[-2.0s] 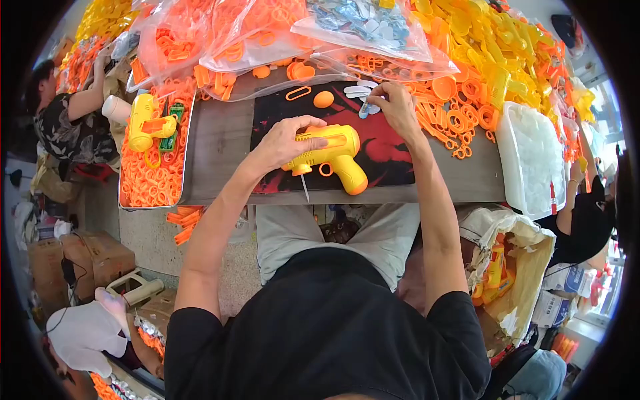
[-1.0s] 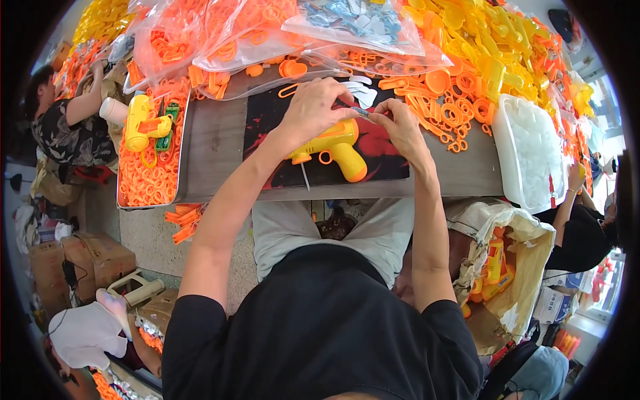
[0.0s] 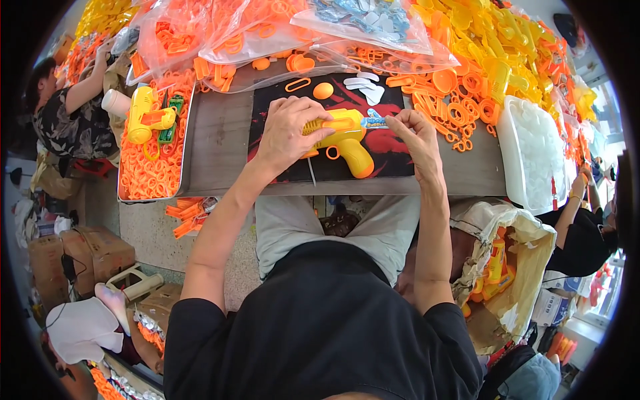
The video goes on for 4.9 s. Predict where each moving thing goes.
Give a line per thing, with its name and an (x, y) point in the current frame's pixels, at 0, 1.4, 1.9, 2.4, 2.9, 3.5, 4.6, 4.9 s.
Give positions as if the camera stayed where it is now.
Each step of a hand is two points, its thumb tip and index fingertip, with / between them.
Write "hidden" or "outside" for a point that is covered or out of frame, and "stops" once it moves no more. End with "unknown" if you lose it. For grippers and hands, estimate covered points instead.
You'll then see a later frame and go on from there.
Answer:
yellow toy bubble gun: (335, 130) (342, 134) (450, 207) (502, 278) hidden hidden hidden hidden
yellow toy bubble gun: (144, 115) (144, 115) (144, 115) (149, 112) (161, 131) (355, 123) (339, 111) (355, 135)
blue oval label: (374, 123) (342, 129) (458, 209) hidden hidden hidden hidden hidden
orange nozzle ring: hidden hidden hidden hidden hidden hidden (364, 99) (376, 135)
left hand: (331, 136)/(325, 120) (333, 136)/(329, 123) (222, 98)/(214, 93) (141, 104)/(135, 106) (147, 135)/(152, 118) (354, 151)/(358, 94) (357, 136)/(350, 66) (349, 157)/(371, 107)
right hand: (389, 120)/(395, 127) (350, 120)/(349, 111) (453, 215)/(475, 178) (533, 261)/(547, 253) (465, 112)/(467, 110) (374, 79)/(346, 55) (375, 121)/(355, 79) (388, 86)/(365, 82)

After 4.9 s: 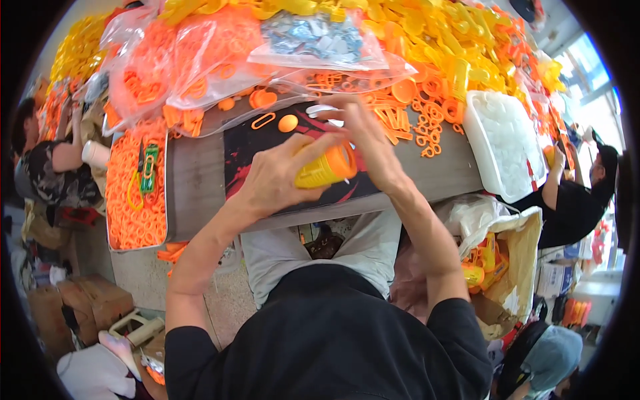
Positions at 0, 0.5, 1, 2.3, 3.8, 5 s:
yellow toy bubble gun: (318, 168) (313, 171) (249, 182) (283, 133) (291, 144) (324, 185)
orange nozzle ring: (342, 161) (334, 167) (234, 133) (261, 97) hidden hidden
left hand: (320, 185)/(333, 136) (311, 187)/(322, 136) (216, 155)/(263, 144) (278, 112)/(269, 100) (305, 171)/(280, 128) (340, 202)/(339, 158)
right hand: (345, 113)/(324, 111) (317, 125)/(308, 131) (362, 103)/(352, 92) (324, 136)/(322, 123) (400, 96)/(408, 91) (321, 149)/(318, 156)

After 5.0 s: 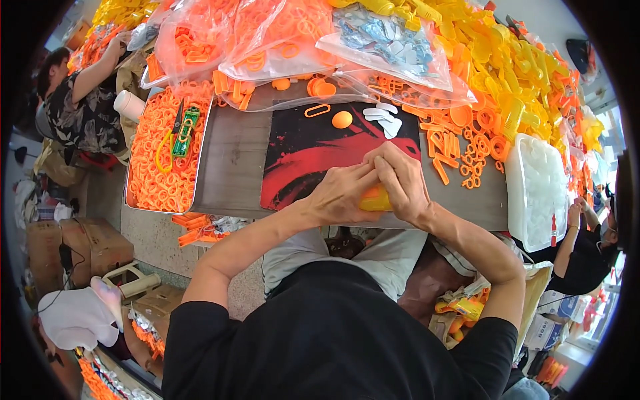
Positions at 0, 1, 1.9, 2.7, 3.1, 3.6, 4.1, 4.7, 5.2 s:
yellow toy bubble gun: (374, 196) (304, 179) (305, 191) (269, 198) (271, 197) (285, 165) (334, 172) (345, 164) (348, 165)
orange domed cap: (342, 119) (368, 165) hidden hidden hidden hidden hidden hidden hidden
orange nozzle ring: hidden hidden hidden (244, 165) (247, 164) (277, 127) (333, 131) (343, 134) hidden
small orange ring: hidden hidden hidden hidden hidden (342, 130) (368, 150) hidden hidden
left hand: (377, 212)/(388, 170) (316, 182)/(302, 136) (302, 164)/(305, 154) (262, 178)/(258, 165) (264, 176)/(258, 164) (297, 151)/(274, 117) (340, 160)/(333, 130) (367, 164)/(334, 114) (374, 167)/(375, 125)
right hand: (377, 159)/(371, 163) (363, 154)/(353, 144) (341, 193)/(348, 192) (318, 92)/(316, 84) (300, 61)/(297, 56) (341, 141)/(345, 121) (366, 151)/(370, 153) (362, 159)/(368, 139) (404, 149)/(373, 138)

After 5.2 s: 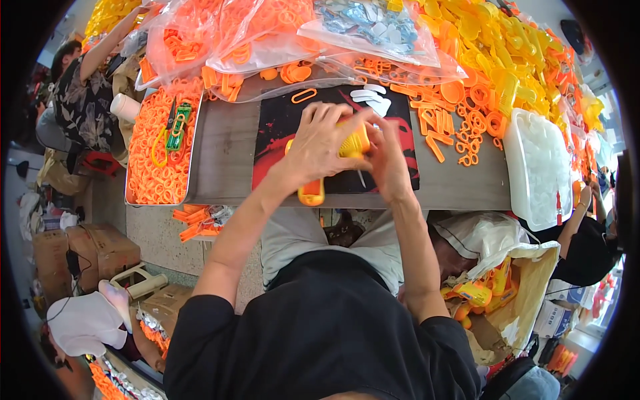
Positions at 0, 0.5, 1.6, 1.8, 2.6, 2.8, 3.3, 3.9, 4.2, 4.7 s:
yellow toy bubble gun: (335, 148) (323, 148) (312, 152) (310, 152) (344, 146) (352, 145) (352, 145) (342, 145) (348, 146) (353, 146)
blue oval label: (383, 133) (383, 133) (383, 133) (383, 133) (399, 128) (402, 127) (370, 142) (348, 141) (346, 143) (352, 145)
orange oval loop: (304, 95) (314, 104) (310, 147) (308, 149) (332, 141) (345, 138) hidden hidden hidden hidden
left hand: (362, 148)/(359, 105) (304, 107)/(301, 104) (306, 160)/(308, 131) (306, 161)/(307, 134) (318, 141)/(320, 126) (332, 138)/(333, 123) (338, 149)/(337, 134) (337, 153)/(339, 135) (339, 154)/(341, 137) (336, 156)/(346, 143)
right hand: (391, 127)/(360, 119) (348, 135)/(363, 108) (316, 139)/(322, 138) (315, 142)/(321, 141) (387, 137)/(398, 138) (405, 135)/(412, 138) (381, 137)/(388, 134) (354, 158)/(345, 146) (362, 140)/(363, 123) (359, 135)/(358, 128)

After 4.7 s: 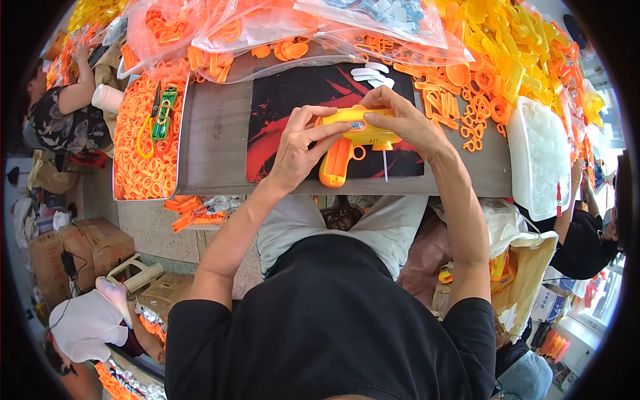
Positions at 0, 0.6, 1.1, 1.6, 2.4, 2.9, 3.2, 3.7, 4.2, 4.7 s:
yellow toy bubble gun: (356, 128) (355, 128) (352, 127) (319, 131) (332, 139) (331, 143) (341, 139) (339, 140) (341, 138) (343, 132)
blue oval label: hidden hidden hidden hidden hidden hidden hidden hidden (380, 113) (397, 116)
orange oval loop: hidden hidden hidden hidden (336, 106) (325, 124) (341, 130) (341, 132) (339, 131) (345, 126)
left hand: (338, 139)/(348, 124) (337, 139)/(349, 126) (337, 140)/(350, 127) (326, 152)/(318, 103) (323, 126)/(325, 105) (338, 134)/(331, 115) (339, 136)/(332, 115) (339, 137)/(332, 115) (335, 136)/(329, 114) (339, 131)/(335, 106)
right hand: (363, 116)/(360, 108) (360, 123)/(363, 120) (359, 123)/(367, 111) (340, 142)/(335, 107) (350, 109)/(344, 99) (341, 130)/(348, 126) (372, 81)/(370, 75) (377, 72)/(377, 66) (393, 104)/(396, 100) (408, 116)/(409, 116)

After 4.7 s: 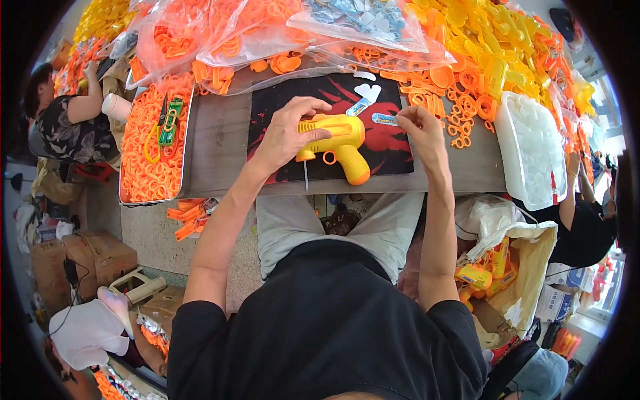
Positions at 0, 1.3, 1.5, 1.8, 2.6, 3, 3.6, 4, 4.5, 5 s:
yellow toy bubble gun: (333, 134) (332, 134) (333, 133) (335, 135) (496, 274) (528, 264) (528, 264) (528, 264) hidden hidden
blue oval label: (385, 119) (331, 131) (336, 129) (338, 130) (490, 274) (507, 264) (507, 264) (507, 264) hidden hidden
large woven sack of toys: (498, 262) (498, 262) (498, 262) (498, 262) (498, 262) (498, 262) (491, 277) (493, 261) (512, 254) (512, 254)
left hand: (330, 133)/(326, 112) (328, 140)/(328, 126) (330, 140)/(329, 125) (327, 141)/(328, 126) (290, 148)/(301, 138) (386, 211)/(400, 210) (454, 234)/(460, 237) (448, 261)/(472, 266) (345, 197)/(359, 193) (300, 183)/(308, 177)
right hand: (395, 118)/(396, 118) (352, 146)/(336, 131) (356, 145)/(341, 131) (358, 119)/(354, 109) (483, 279)/(511, 261) (505, 269)/(519, 277) (441, 337)/(448, 324) (448, 339)/(454, 334) (439, 209)/(456, 186) (464, 248)/(486, 243)

